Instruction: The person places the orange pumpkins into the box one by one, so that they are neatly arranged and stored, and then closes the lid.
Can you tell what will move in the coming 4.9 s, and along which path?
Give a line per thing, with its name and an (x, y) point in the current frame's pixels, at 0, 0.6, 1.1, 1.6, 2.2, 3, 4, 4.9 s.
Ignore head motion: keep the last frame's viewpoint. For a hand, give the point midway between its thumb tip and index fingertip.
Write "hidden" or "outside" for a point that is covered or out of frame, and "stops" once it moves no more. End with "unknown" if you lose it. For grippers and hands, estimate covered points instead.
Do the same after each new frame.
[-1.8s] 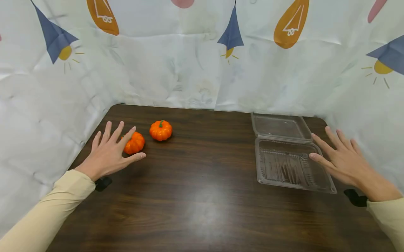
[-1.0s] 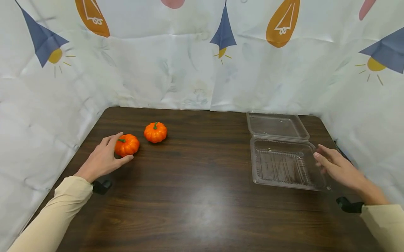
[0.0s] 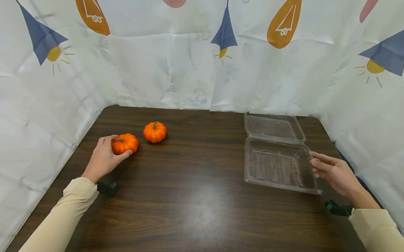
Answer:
small orange pumpkin: (126, 144) (127, 140) (133, 138) (142, 133) (149, 132) (163, 131) (192, 142) (210, 151)
clear plastic clamshell box: (278, 153) (271, 153) (262, 152) (252, 150) (240, 151) (225, 152) (217, 154) (215, 155)
left hand: (115, 144) (117, 140) (125, 138) (133, 134) (140, 132) (153, 133) (185, 144) (203, 153)
right hand: (307, 157) (301, 158) (291, 155) (280, 153) (268, 154) (251, 157) (243, 158) (241, 158)

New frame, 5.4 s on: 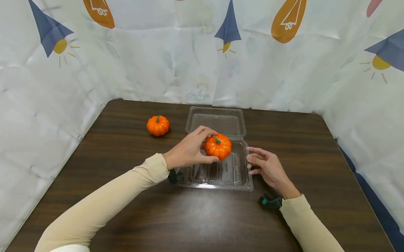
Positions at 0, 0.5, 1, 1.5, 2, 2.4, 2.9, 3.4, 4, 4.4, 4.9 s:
small orange pumpkin: (218, 147) (223, 155) (224, 164) (225, 169) stops
left hand: (212, 148) (218, 155) (220, 165) (221, 170) (219, 166) (211, 156) (194, 141) (179, 129) (160, 118) (150, 114) (146, 118)

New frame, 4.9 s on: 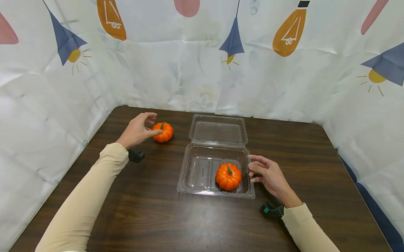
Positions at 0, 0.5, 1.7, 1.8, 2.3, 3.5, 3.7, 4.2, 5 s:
small orange pumpkin: (163, 132) (163, 132) (162, 131) (162, 131) (162, 130) (174, 134) (177, 135) (185, 142) (200, 153)
left hand: (151, 123) (151, 126) (153, 130) (153, 130) (153, 129) (164, 134) (168, 136) (177, 143) (192, 154)

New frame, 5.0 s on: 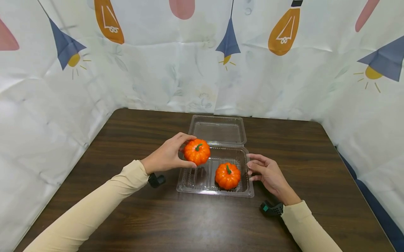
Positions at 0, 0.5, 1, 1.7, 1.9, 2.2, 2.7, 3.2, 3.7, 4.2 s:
small orange pumpkin: (197, 152) (202, 161) (205, 166) (206, 170) (206, 170) (205, 171) (205, 173) (205, 176) stops
left hand: (190, 154) (196, 162) (199, 168) (200, 172) (200, 173) (199, 173) (199, 173) (197, 162) (190, 142) (180, 126)

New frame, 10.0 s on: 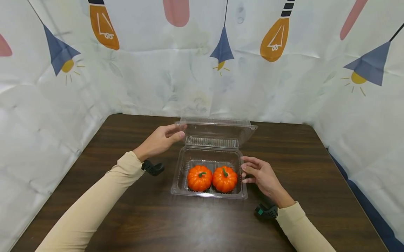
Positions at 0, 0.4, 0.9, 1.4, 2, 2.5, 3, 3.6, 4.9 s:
clear plastic clamshell box: (212, 158) (211, 160) (211, 166) (212, 168) (211, 169) stops
left hand: (178, 129) (172, 127) (177, 137) (178, 147) (175, 153) (175, 160) (176, 167) (175, 173) (166, 192)
right hand: (236, 163) (236, 163) (236, 163) (236, 165) (243, 160) (243, 174) (240, 183) (239, 194) (236, 197)

